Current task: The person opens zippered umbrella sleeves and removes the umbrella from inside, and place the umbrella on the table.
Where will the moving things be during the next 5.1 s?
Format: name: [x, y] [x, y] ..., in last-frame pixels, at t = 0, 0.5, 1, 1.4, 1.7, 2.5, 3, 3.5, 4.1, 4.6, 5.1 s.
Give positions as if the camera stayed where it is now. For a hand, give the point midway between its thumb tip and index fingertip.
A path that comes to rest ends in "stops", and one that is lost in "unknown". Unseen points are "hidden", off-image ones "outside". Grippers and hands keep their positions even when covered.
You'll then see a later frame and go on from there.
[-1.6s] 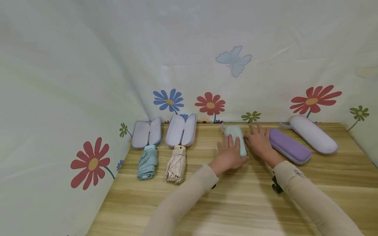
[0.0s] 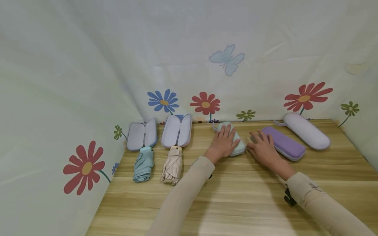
left hand: [232, 133] [232, 133] [229, 133] [227, 130] [226, 132] [223, 142] [224, 137] [225, 136] [231, 138] [236, 139] [216, 128]
right hand: [243, 148] [243, 147] [244, 141] [245, 147] [244, 144] [236, 140] [229, 147] [242, 138] [248, 134] [247, 134] [245, 135]

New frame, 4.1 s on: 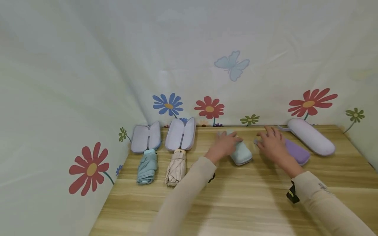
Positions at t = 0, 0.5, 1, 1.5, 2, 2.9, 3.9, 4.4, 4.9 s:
mint green zippered umbrella case: [237, 148] [235, 144] [235, 143] [233, 142] [233, 141] [236, 145] [235, 142] [235, 141] [235, 139]
blue folded umbrella: hidden hidden [241, 146] [240, 146] [239, 146] [246, 143] [246, 143] [244, 139] [244, 138]
left hand: [234, 141] [240, 142] [220, 131] [218, 136] [217, 148] [225, 156] [224, 147] [224, 145] [224, 144]
right hand: [252, 138] [251, 138] [249, 138] [248, 140] [249, 141] [244, 138] [247, 137] [244, 135] [239, 131]

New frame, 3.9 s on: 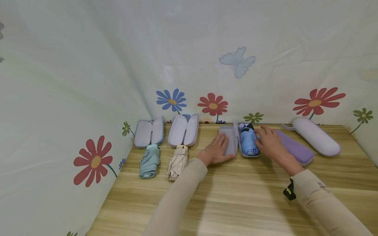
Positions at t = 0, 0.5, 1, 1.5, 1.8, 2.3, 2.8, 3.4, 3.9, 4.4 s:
mint green zippered umbrella case: [238, 140] [237, 138] [238, 137] [238, 137] [238, 137] [238, 137] [238, 137] [238, 136] [234, 132] [233, 131]
blue folded umbrella: [248, 140] [247, 137] [247, 136] [247, 136] [247, 136] [247, 136] [247, 136] [251, 132] [254, 163] [249, 168]
right hand: [250, 135] [247, 133] [242, 129] [241, 131] [241, 133] [240, 135] [240, 133] [245, 127] [244, 154] [240, 158]

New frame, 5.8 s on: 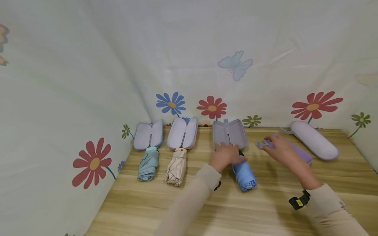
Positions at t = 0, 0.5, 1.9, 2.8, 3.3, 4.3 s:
mint green zippered umbrella case: [229, 135] [226, 135] [214, 133] stops
blue folded umbrella: [243, 171] [238, 169] [218, 164] stops
purple zippered umbrella case: [289, 151] [289, 151] [289, 151] [289, 150] [284, 151] [276, 152]
left hand: [238, 151] [235, 154] [257, 150] [306, 168] [299, 165] [282, 152]
right hand: [258, 141] [258, 143] [280, 141] [313, 151] [312, 153] [302, 151]

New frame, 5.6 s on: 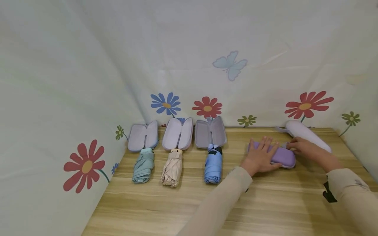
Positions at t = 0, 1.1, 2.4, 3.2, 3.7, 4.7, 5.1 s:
left hand: [275, 152] [274, 152] [269, 151] [268, 155] [272, 154] [268, 157] [264, 157]
right hand: [283, 150] [292, 160] [283, 158] [278, 148] [277, 157] stops

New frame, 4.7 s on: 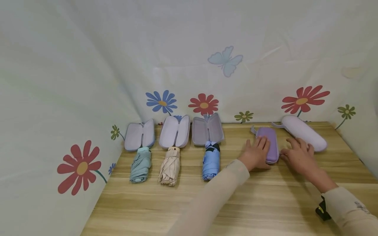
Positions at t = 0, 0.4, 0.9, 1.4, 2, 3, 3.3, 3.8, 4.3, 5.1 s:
purple zippered umbrella case: [268, 145] [265, 148] [266, 147] [265, 143] [265, 142] [263, 139] [260, 139] [262, 139] [264, 140] [266, 144]
left hand: [265, 153] [262, 153] [263, 148] [265, 142] [253, 142] [256, 141] [256, 140] [257, 140] [256, 141] [277, 150]
right hand: [274, 154] [274, 151] [280, 151] [281, 155] [282, 145] [273, 146] [265, 146] [260, 146] [274, 137] [277, 134]

